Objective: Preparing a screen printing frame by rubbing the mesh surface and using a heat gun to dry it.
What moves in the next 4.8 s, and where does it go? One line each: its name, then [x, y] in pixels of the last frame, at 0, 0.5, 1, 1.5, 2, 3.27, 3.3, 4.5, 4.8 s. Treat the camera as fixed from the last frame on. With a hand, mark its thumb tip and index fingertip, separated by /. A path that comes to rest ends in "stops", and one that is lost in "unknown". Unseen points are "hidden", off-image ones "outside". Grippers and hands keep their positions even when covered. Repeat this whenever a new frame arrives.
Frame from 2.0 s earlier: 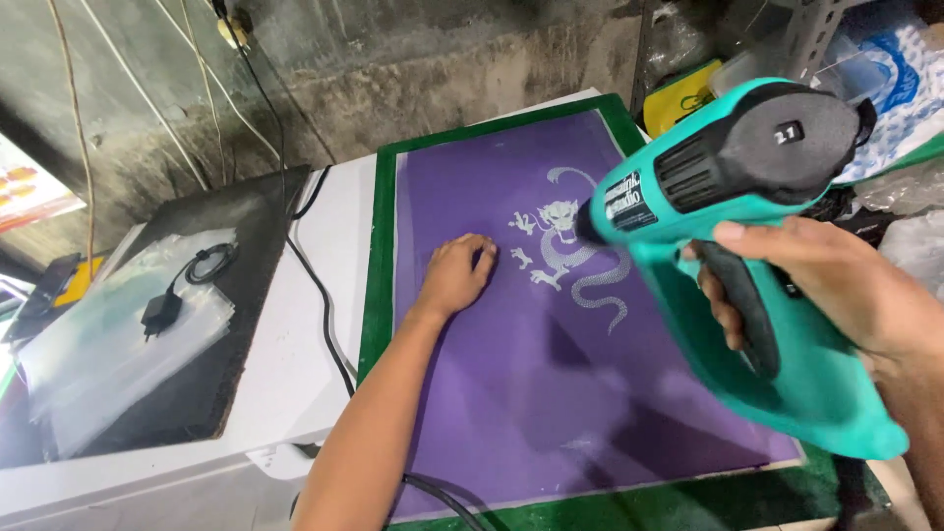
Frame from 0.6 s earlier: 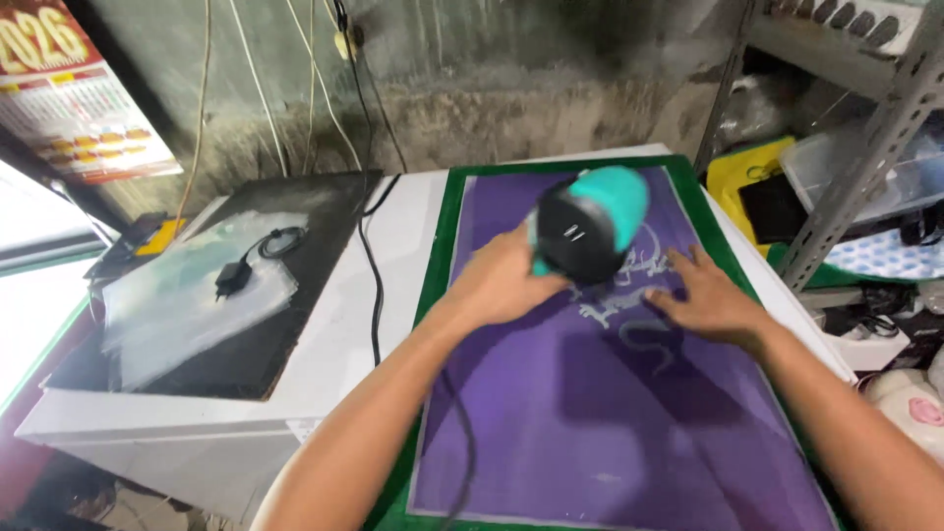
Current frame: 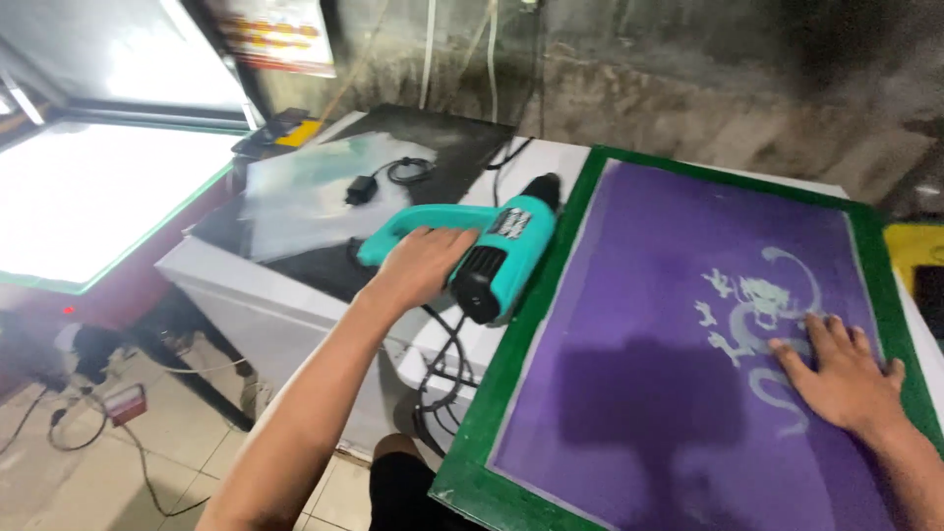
teal heat gun: [479, 251] [463, 262] [454, 259] stops
left hand: [449, 263]/[475, 233] [431, 293]/[467, 239] [703, 337]/[702, 292] [673, 320]/[677, 292] [673, 318]/[677, 291] [834, 450]/[838, 400] [841, 454]/[846, 405] [645, 228]/[629, 198] [837, 344]/[850, 318]
right hand: [772, 339]/[810, 317] [768, 346]/[806, 320] [768, 341]/[801, 320] [679, 368]/[677, 329] [682, 353]/[694, 311] [840, 330]/[866, 315] [840, 331]/[865, 316] [859, 333]/[869, 312] [869, 334]/[872, 312]

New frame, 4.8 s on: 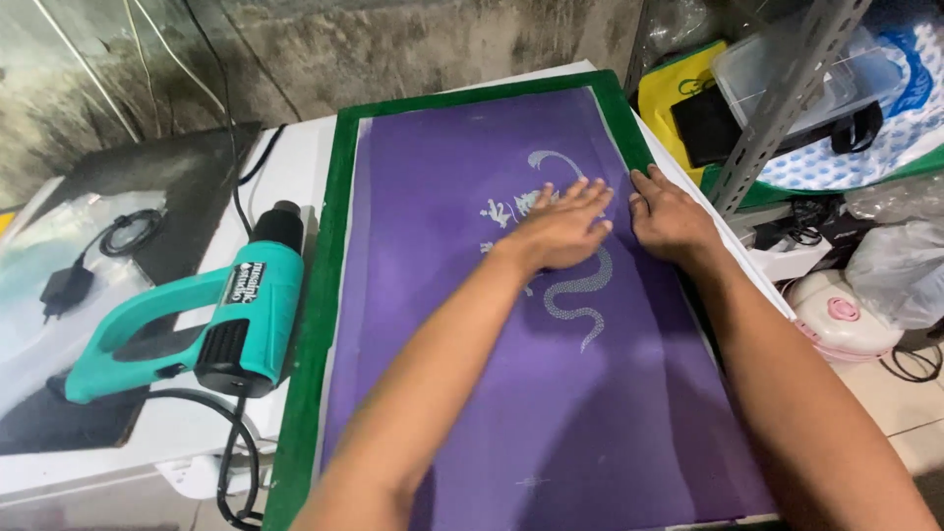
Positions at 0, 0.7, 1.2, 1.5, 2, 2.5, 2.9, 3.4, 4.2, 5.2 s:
left hand: [609, 222]/[614, 189] [502, 238]/[487, 190] [462, 235]/[449, 209] [462, 241]/[450, 211] [463, 245]/[450, 213] [463, 248]/[451, 219] [465, 246]/[453, 215] [564, 300]/[568, 243] [540, 264]/[525, 204] [448, 231]/[432, 203]
right hand: [633, 195]/[633, 172] [624, 203]/[637, 169] [470, 230]/[464, 207] [546, 186]/[573, 155] [535, 231]/[559, 192] [584, 209]/[611, 179] [553, 314]/[547, 289] [592, 209]/[609, 178] [592, 208]/[612, 180] [522, 242]/[541, 217]

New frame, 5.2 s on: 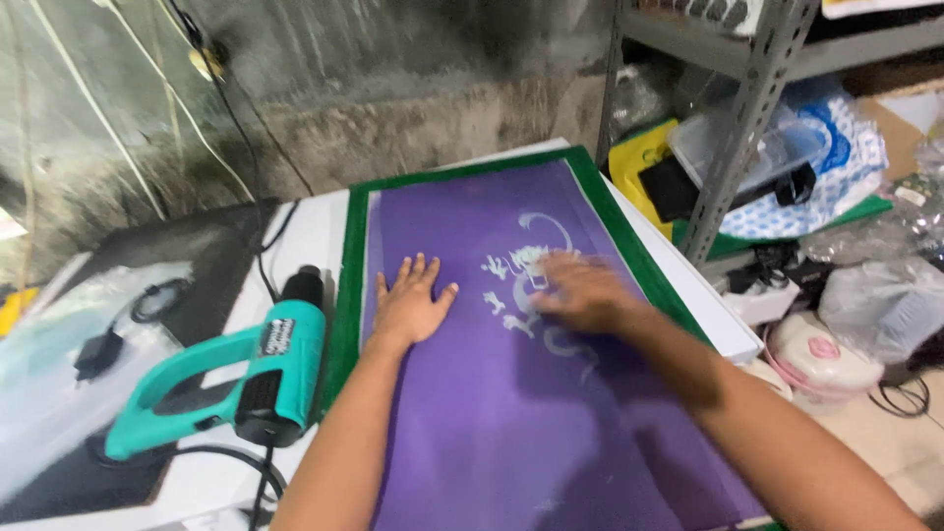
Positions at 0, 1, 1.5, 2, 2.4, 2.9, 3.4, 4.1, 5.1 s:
screen printing frame with purple dragon mesh: [509, 317] [506, 300] [556, 210] [500, 195] [465, 193] [314, 305] [250, 302] [441, 230] [497, 278]
left hand: [453, 285]/[437, 262] [608, 454]/[585, 364] [789, 150]/[756, 46] outside outside outside outside [171, 214]/[240, 207] [379, 356]/[341, 319]
right hand: [519, 290]/[534, 268] [738, 368]/[714, 340] [772, 93]/[736, 121] outside outside [455, 296]/[440, 243] outside/[467, 431] [661, 319]/[672, 324] [707, 352]/[723, 342]

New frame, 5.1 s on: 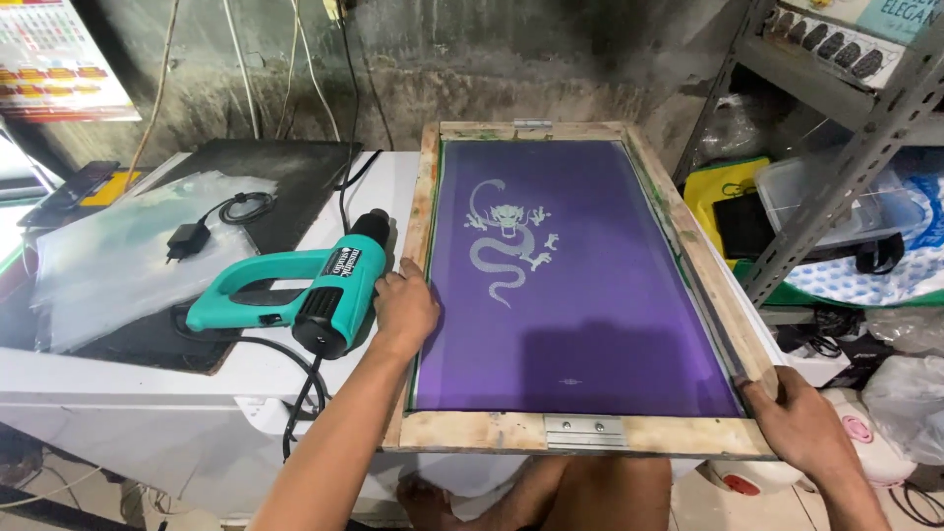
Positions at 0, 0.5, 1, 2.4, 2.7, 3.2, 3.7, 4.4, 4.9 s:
screen printing frame with purple dragon mesh: [558, 258] [552, 275] [539, 264] stops
left hand: [426, 302]/[401, 260] [413, 317]/[405, 271] [489, 260]/[484, 237] [489, 266]/[479, 242] [475, 262]/[479, 243] [474, 251]/[474, 256] [477, 257]/[477, 255] [468, 251]/[473, 243] [483, 254]/[473, 240]
right hand: [745, 379]/[762, 376] [740, 389]/[773, 412] [544, 273]/[541, 249] [541, 266]/[553, 235] [530, 286]/[532, 268] [498, 294]/[482, 283] [555, 264]/[567, 237] [542, 260]/[549, 238] [500, 280]/[497, 256]

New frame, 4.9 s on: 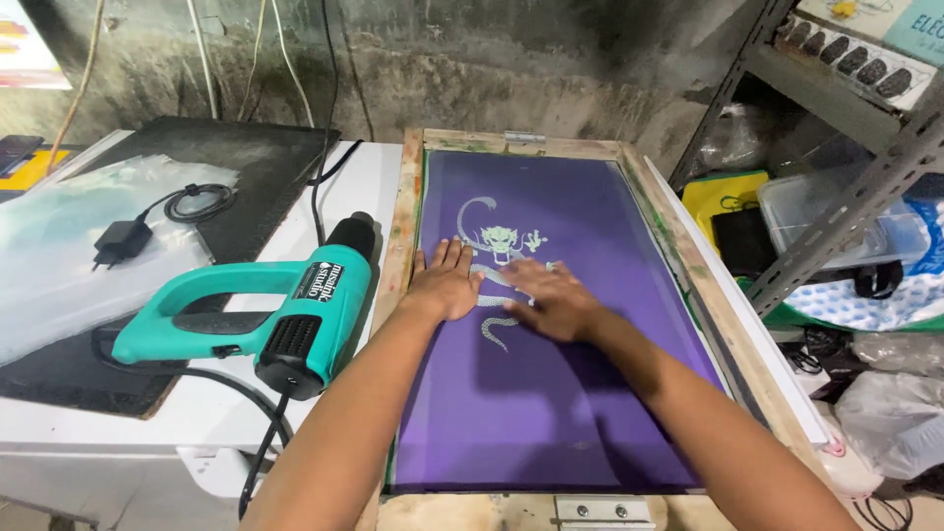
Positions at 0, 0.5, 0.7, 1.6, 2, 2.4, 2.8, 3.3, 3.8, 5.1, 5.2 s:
left hand: [480, 268]/[467, 249] [573, 276]/[545, 248] [602, 296]/[598, 272] [500, 254]/[488, 231] [501, 255]/[489, 231] [500, 253]/[487, 233] [527, 264]/[492, 235] [511, 251]/[477, 228] [587, 285]/[589, 272] [472, 252]/[471, 242] [482, 256]/[468, 237]
right hand: [501, 302]/[496, 271] [596, 259]/[601, 241] [614, 257]/[613, 242] [611, 258]/[616, 242] [609, 258]/[613, 242] [611, 259]/[614, 243] [612, 257]/[614, 242] [614, 260]/[615, 243] [611, 257]/[614, 242] [480, 338]/[466, 304] [516, 276]/[524, 253]

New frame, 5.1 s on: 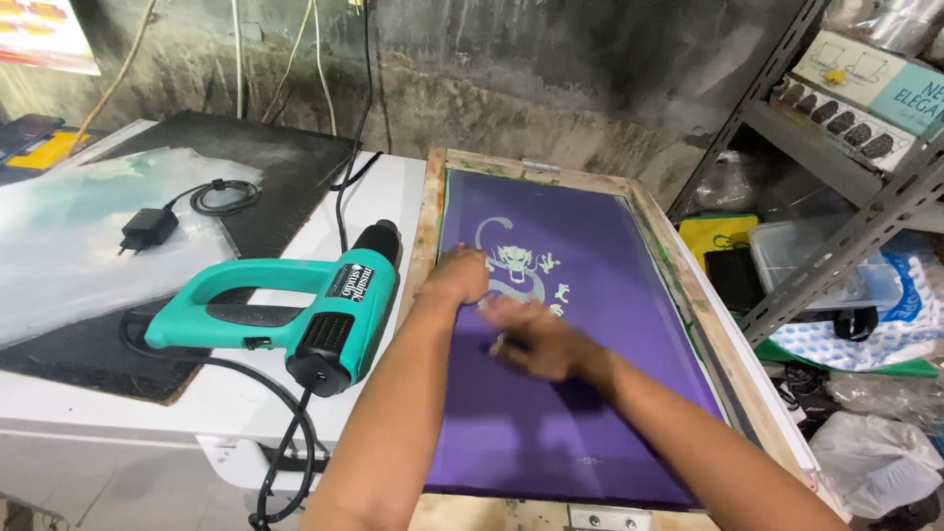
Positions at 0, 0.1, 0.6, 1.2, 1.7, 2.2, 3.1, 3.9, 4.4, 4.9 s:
screen printing frame with purple dragon mesh: [553, 310] [553, 310] [553, 310] [553, 310] [553, 310] [565, 313] [632, 143] [776, 125] [710, 163] [637, 202]
left hand: [484, 268]/[482, 259] [494, 273]/[479, 254] [501, 273]/[484, 253] [505, 269]/[488, 255] [510, 282]/[498, 258] [470, 203]/[470, 186] [597, 208]/[570, 196] [514, 176]/[506, 193] [528, 118]/[479, 122] [503, 164]/[466, 176]
right hand: [493, 350]/[480, 316] [526, 294]/[532, 274] [498, 310]/[501, 275] [589, 334]/[596, 302] outside/[448, 445] [460, 472]/[461, 490] [913, 237]/[918, 231] unknown

